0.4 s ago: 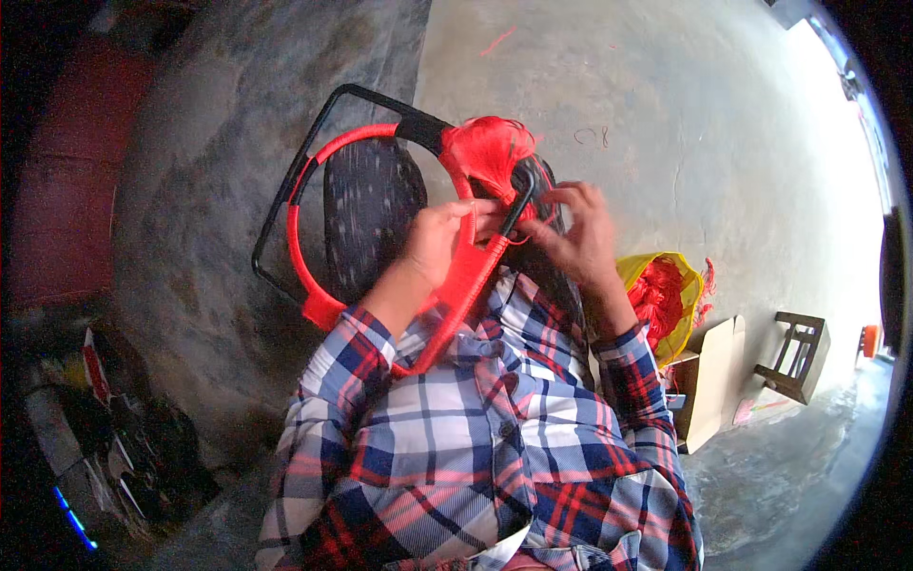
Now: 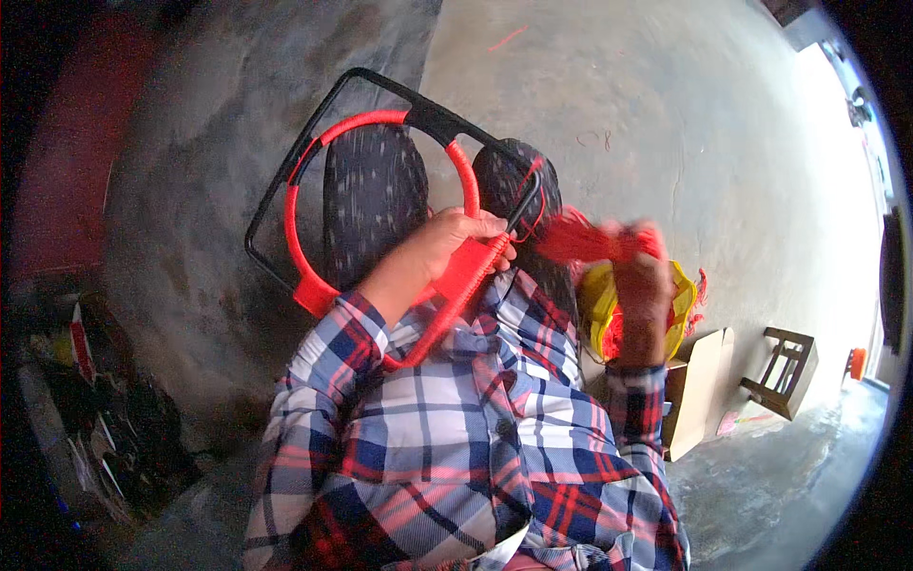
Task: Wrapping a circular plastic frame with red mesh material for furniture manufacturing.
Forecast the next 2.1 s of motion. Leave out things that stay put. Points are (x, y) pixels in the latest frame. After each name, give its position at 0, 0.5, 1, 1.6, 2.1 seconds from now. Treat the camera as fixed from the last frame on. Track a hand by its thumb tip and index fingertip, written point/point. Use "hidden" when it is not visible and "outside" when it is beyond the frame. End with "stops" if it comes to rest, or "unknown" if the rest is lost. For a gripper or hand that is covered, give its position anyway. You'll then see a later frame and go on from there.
bundle of red mesh strands: (599, 241) (559, 251) (652, 250) (530, 173) (657, 288)
left hand: (497, 223)/(504, 231) (504, 226)/(506, 233) (494, 220)/(498, 225) (507, 233)/(511, 234) (486, 208)/(492, 214)
right hand: (639, 253)/(628, 224) (553, 256)/(554, 225) (652, 240)/(642, 220) (519, 200)/(517, 177) (671, 279)/(652, 252)

